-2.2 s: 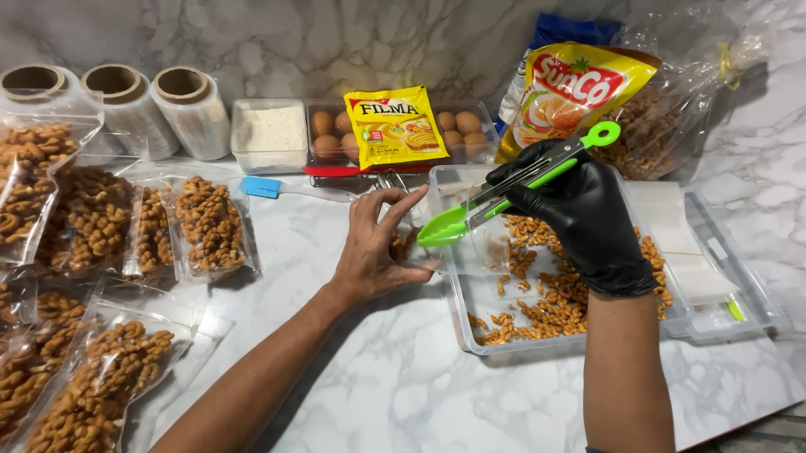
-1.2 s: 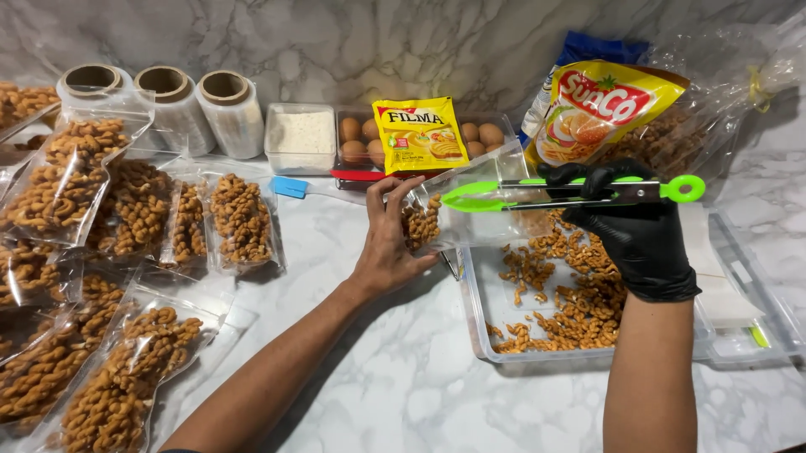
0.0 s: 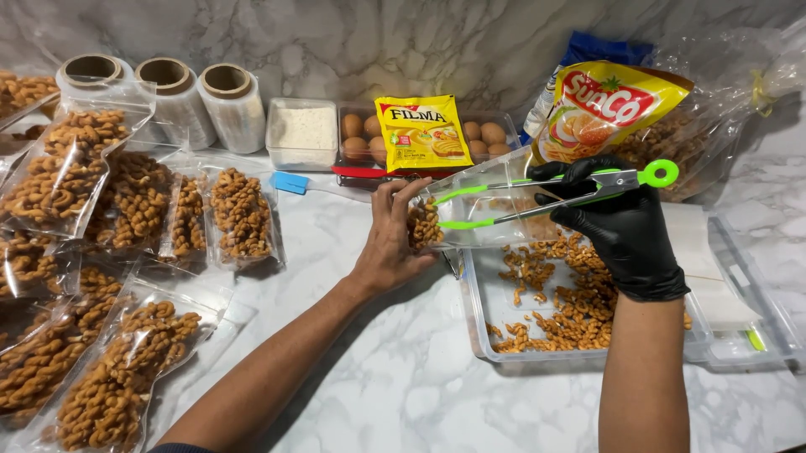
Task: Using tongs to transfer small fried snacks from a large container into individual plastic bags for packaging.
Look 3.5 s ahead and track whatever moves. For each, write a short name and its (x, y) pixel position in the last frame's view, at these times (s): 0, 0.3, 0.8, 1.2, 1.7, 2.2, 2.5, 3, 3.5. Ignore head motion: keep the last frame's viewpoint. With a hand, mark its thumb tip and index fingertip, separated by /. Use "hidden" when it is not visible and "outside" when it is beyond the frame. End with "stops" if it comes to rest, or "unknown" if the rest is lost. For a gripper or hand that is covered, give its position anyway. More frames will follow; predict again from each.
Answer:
green-tipped metal tongs: (554, 195) (544, 195) (612, 182) (748, 180) (649, 202) (664, 184) (630, 196) (656, 218) (681, 230)
left hand: (434, 254)/(426, 181) (447, 256)/(425, 179) (458, 255)/(429, 177) stops
right hand: (551, 215)/(571, 184) (535, 205)/(548, 179) (611, 196)/(649, 162) (730, 175)/(772, 160) (618, 215)/(635, 191) (659, 184)/(682, 165) (636, 186)/(654, 178) (668, 211)/(677, 195) (683, 232)/(686, 210)

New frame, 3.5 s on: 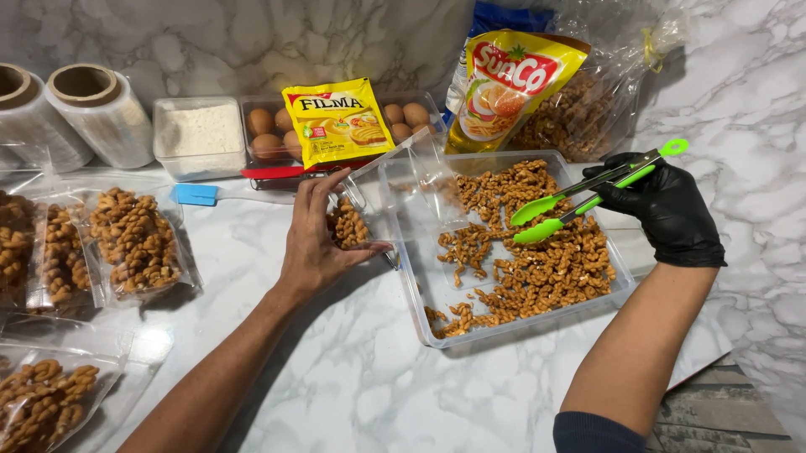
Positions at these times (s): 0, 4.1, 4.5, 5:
green-tipped metal tongs: (596, 191) (617, 172) (544, 151) (469, 151)
clear zip bag partly filled with snacks: (393, 196) (406, 224) (396, 213) (381, 186)
small twisted fried snack: hidden (458, 207) (407, 213) (342, 189)
left hand: (388, 249)/(346, 172) (385, 269)/(360, 174) (384, 256)/(348, 172) (380, 243)/(321, 162)
right hand: (597, 192)/(597, 172) (687, 167)/(712, 124) (545, 152)/(562, 114) (487, 151)/(500, 129)

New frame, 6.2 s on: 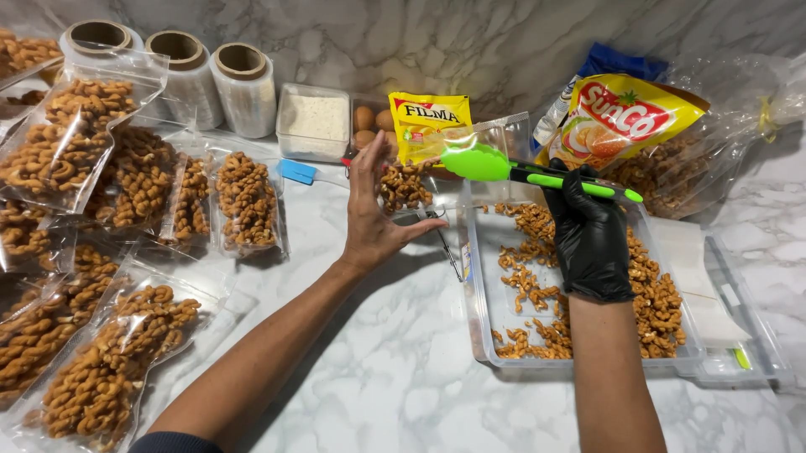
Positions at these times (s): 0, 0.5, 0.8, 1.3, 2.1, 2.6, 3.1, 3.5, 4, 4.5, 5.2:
green-tipped metal tongs: (539, 176) (525, 177) (511, 183) (531, 184) (643, 175) (575, 193) (546, 206) (641, 191) (699, 209) (715, 210) (771, 206)
clear zip bag partly filled with snacks: (456, 167) (457, 170) (457, 184) (459, 184) (459, 185) (456, 176) (453, 175) (451, 174) (462, 176) (464, 177) (469, 195)
small twisted fried snack: hidden hidden hidden hidden hidden hidden hidden hidden hidden (614, 237) (572, 199)
left hand: (446, 221)/(377, 132) (442, 211)/(370, 130) (439, 212)/(368, 131) (444, 220)/(391, 136) (430, 221)/(402, 150) (428, 214)/(389, 136) (428, 215)/(388, 140) (433, 216)/(394, 143) (444, 216)/(409, 148) (443, 218)/(408, 148) (434, 228)/(414, 151)
right hand: (574, 178)/(579, 170) (560, 174)/(561, 171) (542, 178)/(537, 174) (553, 168)/(554, 169) (676, 172)/(685, 152) (565, 180)/(588, 168) (529, 211)/(557, 176) (606, 192)/(642, 170) (668, 211)/(699, 197) (682, 212)/(713, 198) (734, 202)/(787, 178)

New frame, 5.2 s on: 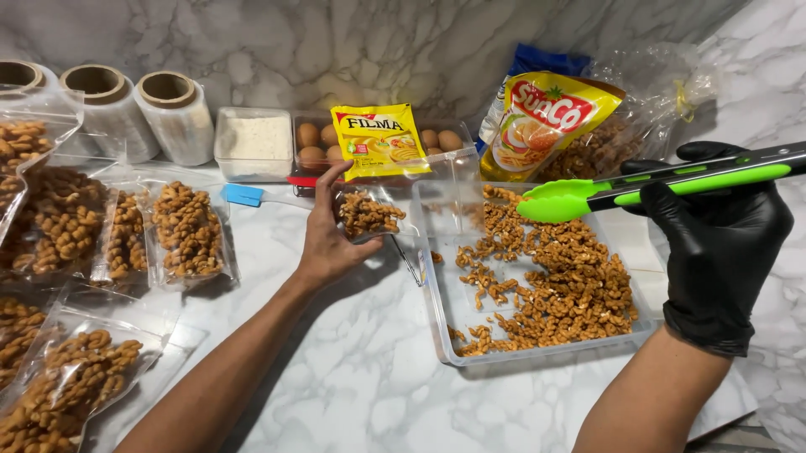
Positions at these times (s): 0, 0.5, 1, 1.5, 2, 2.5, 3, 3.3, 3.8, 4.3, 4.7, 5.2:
green-tipped metal tongs: (674, 182) (656, 180) (580, 176) (511, 174) (478, 178) (481, 182) (484, 179) (477, 177) (481, 177) (474, 181) stops
clear zip bag partly filled with snacks: (411, 201) (415, 212) (422, 215) (417, 197) (402, 192) (401, 195) (398, 190) (395, 186) (397, 188) (398, 192) (398, 193) (391, 188)
small twisted fried snack: (504, 195) (501, 215) (436, 209) (384, 191) (356, 186) hidden hidden hidden hidden hidden hidden hidden
left hand: (381, 237)/(350, 164) (378, 242)/(357, 168) (383, 247)/(367, 174) (384, 245)/(356, 167) (379, 233)/(338, 159) (378, 233)/(335, 163) (380, 232)/(333, 160) (378, 228)/(325, 160) (377, 230)/(327, 163) (380, 233)/(332, 166) (378, 229)/(332, 162) (375, 219)/(312, 153)
right hand: (643, 182)/(683, 156) (622, 187)/(655, 156) (559, 179)/(580, 155) (497, 167)/(519, 151) (471, 173)/(494, 159) (479, 170)/(498, 165) (488, 167)/(502, 163) (487, 168)/(496, 164) (480, 167)/(500, 157) (468, 174)/(492, 160) (470, 174)/(487, 167) (468, 173)/(486, 168)

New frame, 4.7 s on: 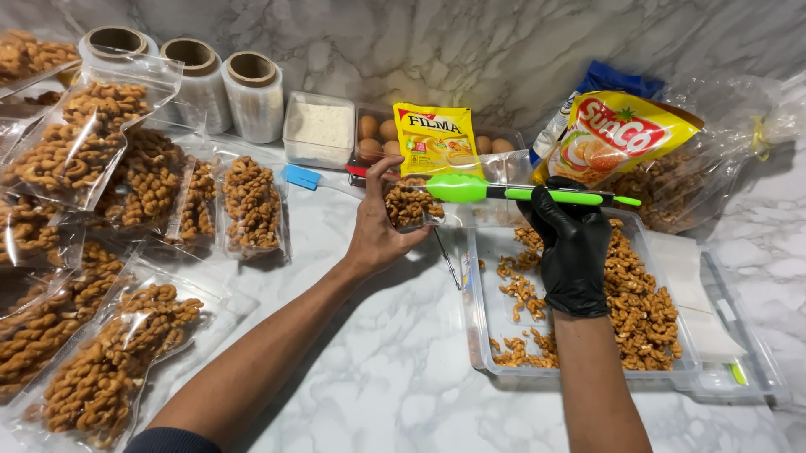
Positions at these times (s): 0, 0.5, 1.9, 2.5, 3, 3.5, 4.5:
left hand: (431, 227)/(398, 155) (434, 216)/(382, 145) (370, 174)/(378, 184) (365, 175)/(375, 186) (387, 172)/(382, 166) (388, 173)/(394, 170) (398, 178)/(378, 158)
right hand: (534, 184)/(550, 179) (532, 182)/(549, 180) (521, 189)/(538, 182) (518, 191)/(537, 182) (534, 188)/(554, 180) (542, 186)/(558, 180) (543, 184)/(560, 178)

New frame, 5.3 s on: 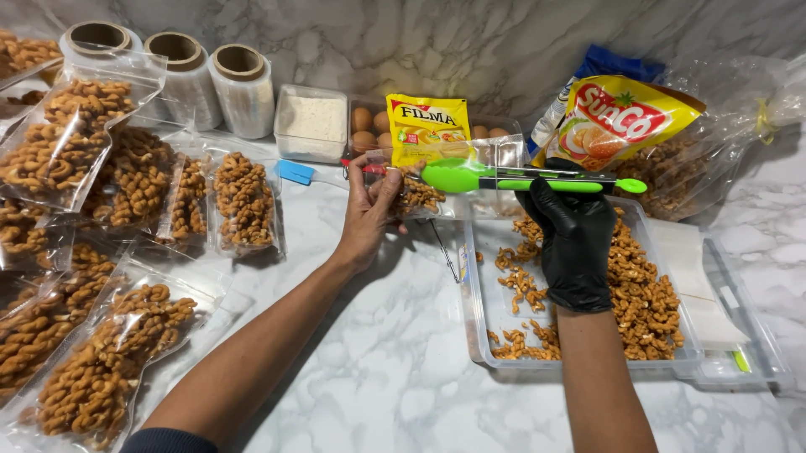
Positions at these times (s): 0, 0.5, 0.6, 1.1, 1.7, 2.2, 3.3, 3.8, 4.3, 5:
green-tipped metal tongs: (531, 180) (541, 185) (554, 182) (531, 179) (537, 180) (556, 178) (702, 172) (555, 243) (516, 282) (516, 282)
clear zip bag partly filled with snacks: (451, 180) (455, 185) (455, 180) (455, 174) (459, 179) (462, 175) (461, 173) (464, 174) (489, 195) (551, 212)
left hand: (397, 171)/(383, 155) (400, 173)/(383, 156) (399, 172)/(382, 157) (402, 172)/(383, 141) (382, 170)/(377, 131) (380, 175)/(390, 186) (382, 180)/(387, 191) (384, 180)/(390, 192) (408, 185)/(413, 200) (445, 200)/(453, 216)
right hand: (533, 176)/(554, 168) (543, 174)/(558, 171) (555, 172)/(568, 168) (544, 172)/(552, 168) (545, 175)/(556, 165) (551, 172)/(573, 160) (728, 172)/(751, 155) (551, 211)/(563, 210) (571, 178)/(543, 177) (528, 189)/(487, 195)

